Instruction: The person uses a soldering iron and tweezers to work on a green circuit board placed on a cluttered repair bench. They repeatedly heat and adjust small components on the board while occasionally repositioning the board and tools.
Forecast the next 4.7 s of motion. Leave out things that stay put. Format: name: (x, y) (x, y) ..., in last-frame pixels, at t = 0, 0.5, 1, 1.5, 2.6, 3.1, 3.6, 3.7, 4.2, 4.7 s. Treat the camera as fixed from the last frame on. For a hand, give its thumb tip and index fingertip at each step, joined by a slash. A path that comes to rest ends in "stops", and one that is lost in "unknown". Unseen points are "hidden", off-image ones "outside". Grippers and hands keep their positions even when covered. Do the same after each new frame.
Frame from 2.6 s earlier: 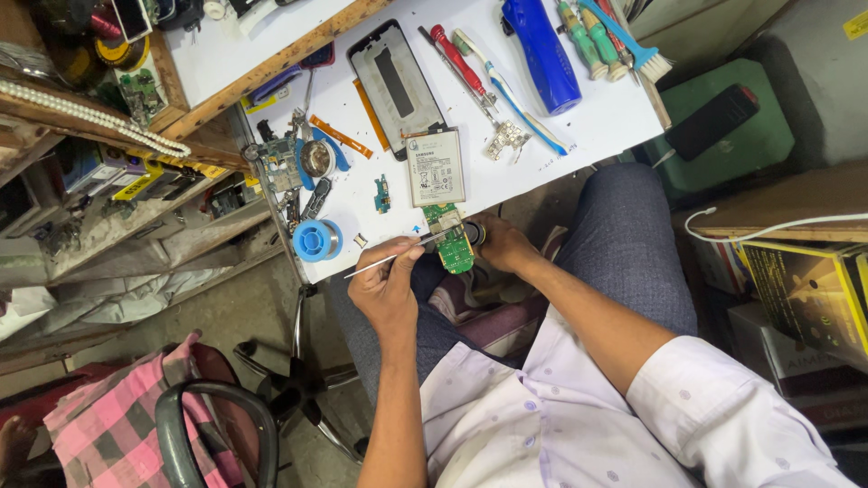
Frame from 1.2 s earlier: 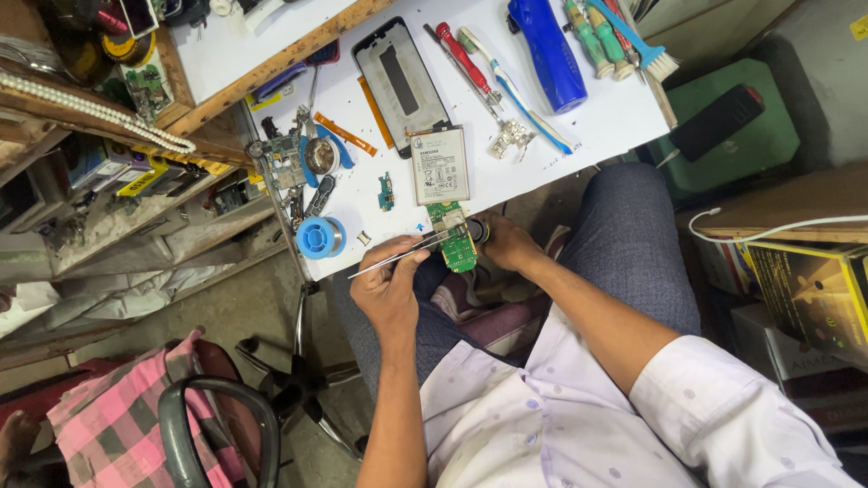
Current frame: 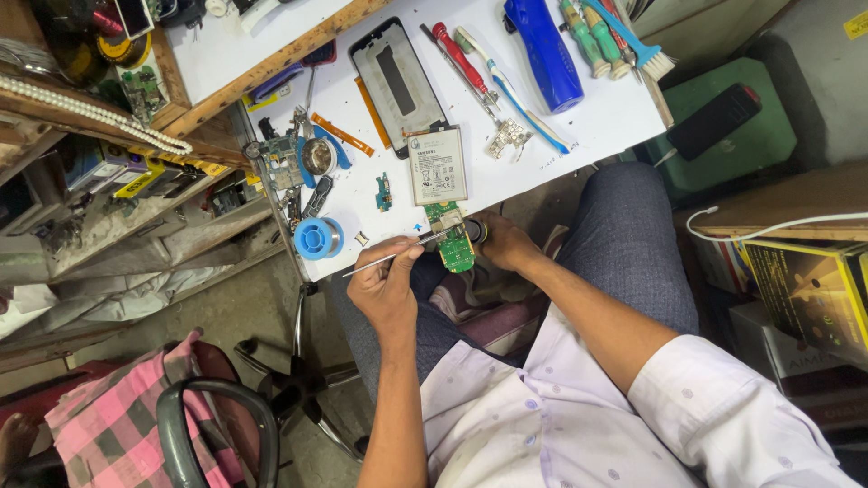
metal tweezers: (399, 252) (394, 253) (379, 253) (375, 250) (339, 216) (340, 219) (338, 247) (356, 273) (419, 304) (431, 305)
yellow and black hot air gun: (477, 230) (478, 231) (493, 231) (506, 230) (540, 217) (544, 218) (566, 210) (576, 208) (613, 200) (714, 180)
small metal SIM connector: (453, 232) (452, 231) (443, 225) (443, 216) (389, 184) (380, 190) (362, 203) stops
left hand: (415, 247)/(403, 246) (413, 249)/(398, 246) (397, 249)/(383, 247) (389, 245)/(375, 243) (363, 202)/(355, 204) (364, 205)/(356, 205) (353, 245)/(333, 245) (368, 263)/(347, 261) (439, 297)/(423, 294) (447, 296)/(432, 296)
right hand: (476, 249)/(470, 218) (474, 251)/(470, 220) (490, 249)/(478, 222) (499, 244)/(481, 214) (521, 243)/(519, 226) (524, 243)/(525, 225) (539, 236)/(541, 214) (548, 233)/(549, 210) (573, 224)/(574, 194) (650, 196)/(661, 166)

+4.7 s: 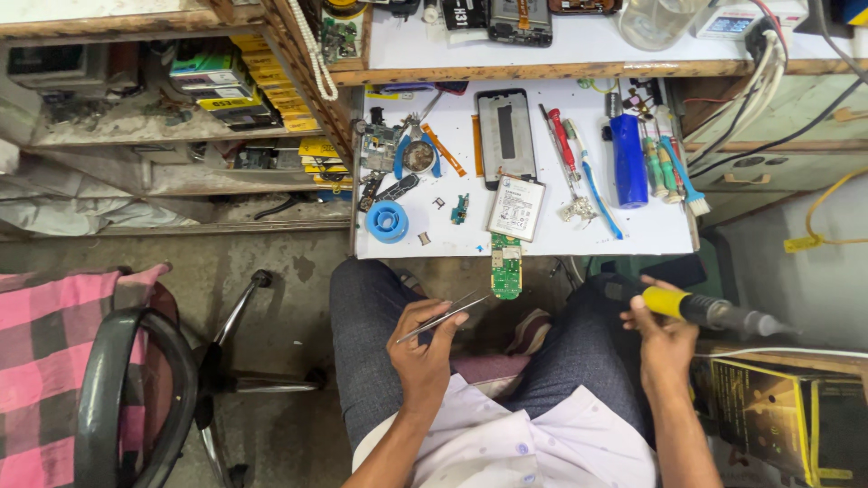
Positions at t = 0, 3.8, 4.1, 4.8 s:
metal tweezers: (442, 319) (448, 321) (436, 309) (443, 190)
left hand: (460, 315)/(447, 310) (456, 320)/(450, 310) (437, 307)/(434, 295) (445, 196)/(432, 196)

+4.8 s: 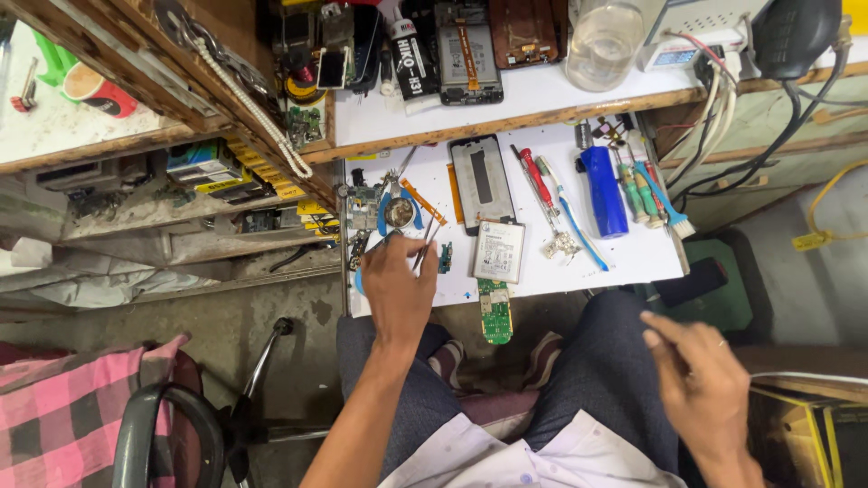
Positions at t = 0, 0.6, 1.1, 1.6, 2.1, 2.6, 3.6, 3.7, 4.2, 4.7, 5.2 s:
metal tweezers: (425, 245) (438, 190) (432, 187) (432, 187) (432, 187) (446, 181) (470, 352) (471, 350) (469, 350) (470, 347) (463, 331)
green circuit board: (495, 309) (495, 309) (495, 309) (495, 309) (495, 309) (495, 309) (500, 314) (500, 313) (499, 311) (500, 308) (492, 292)
white phone battery: (498, 251) (498, 251) (498, 251) (497, 253) (498, 253) (499, 250) (499, 251) (498, 249) (502, 244) (499, 216) (485, 193)
left hand: (433, 245)/(420, 247) (445, 202)/(434, 186) (452, 324)/(447, 318) (452, 313)/(450, 293) (447, 206)/(433, 208) (448, 202)/(442, 206) (475, 361)/(473, 365) (475, 360)/(473, 363) (475, 357)/(474, 364) (475, 355)/(475, 364) (467, 339)/(465, 347)
right hand: (646, 334)/(647, 314) (589, 346)/(583, 323) (542, 298)/(528, 276) (521, 292)/(508, 263) (518, 291)/(508, 263) (518, 289)/(508, 264) (522, 289)/(510, 259) (521, 287)/(511, 254) (524, 281)/(516, 231) (520, 254)/(511, 191) (504, 239)/(493, 202)

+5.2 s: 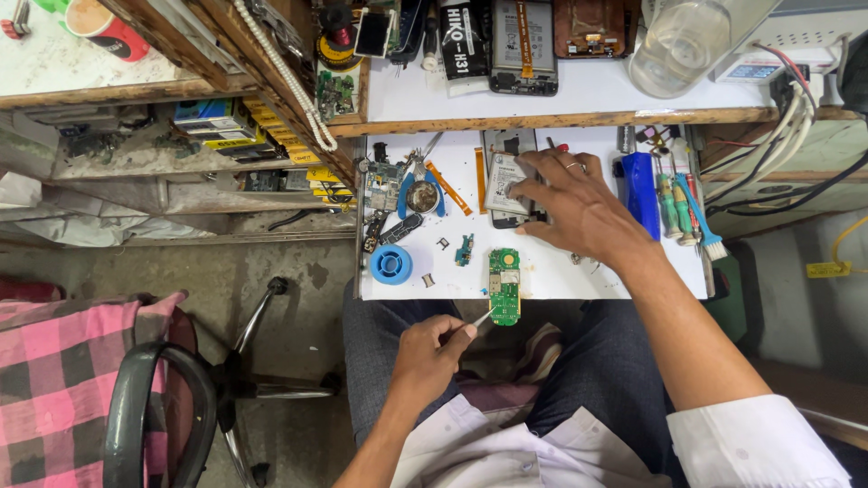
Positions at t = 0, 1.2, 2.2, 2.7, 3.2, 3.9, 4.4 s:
metal tweezers: (473, 325) (475, 296) (520, 309) (544, 308) (558, 205) stops
green circuit board: (505, 286) (505, 258) stops
white phone battery: (511, 184) (507, 153) stops
thin metal pick: (433, 144) (433, 144) (433, 144) (433, 144) (433, 144) (433, 144) (462, 187)
left hand: (473, 329)/(468, 336) (474, 301)/(468, 303) (518, 311)/(516, 308) (527, 306)/(528, 290) (435, 297)/(435, 281) (435, 220)/(403, 175) (435, 220)/(407, 184)
right hand: (523, 233)/(517, 194) (582, 304)/(583, 291) (529, 357)/(529, 337) (547, 322)/(546, 321) (556, 220)/(569, 236) (508, 220)/(511, 213) (455, 152)/(436, 141)

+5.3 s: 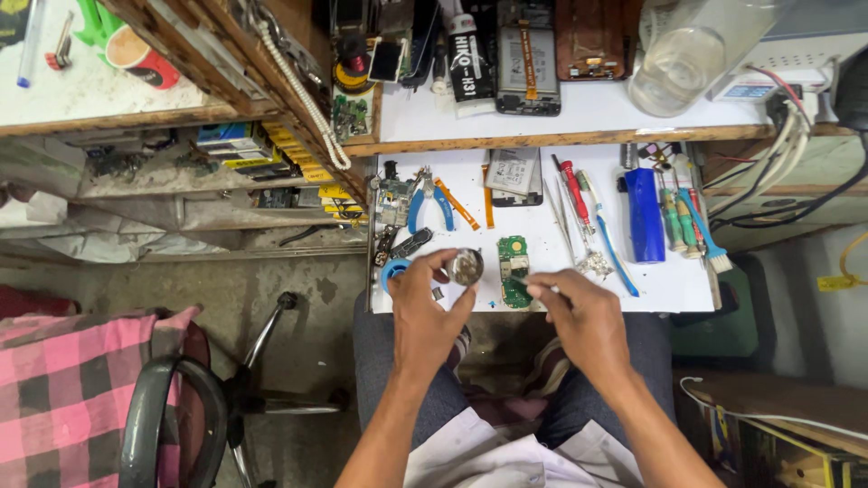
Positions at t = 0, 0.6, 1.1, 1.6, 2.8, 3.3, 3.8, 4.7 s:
metal tweezers: (560, 221) (560, 221) (560, 221) (560, 221) (560, 221) (561, 209) (543, 214) (477, 309)
small round flux tin: (465, 267) (486, 289) (485, 290) (473, 277) (434, 207) stops
thin metal pick: (525, 283) (512, 290) (501, 295) (518, 301) (585, 279) (648, 275) (634, 283) (548, 307)
left hand: (475, 290)/(453, 255) (495, 312)/(480, 277) (493, 314)/(480, 278) (480, 299)/(457, 262) (455, 251)/(449, 241) (572, 222)/(550, 229) (542, 237)/(524, 240) (483, 318)/(478, 310)
right hand: (533, 289)/(532, 276) (525, 300)/(522, 285) (514, 305)/(512, 291) (521, 303)/(518, 291) (603, 290)/(602, 276) (657, 289)/(664, 278) (642, 295)/(648, 284) (573, 320)/(569, 306)

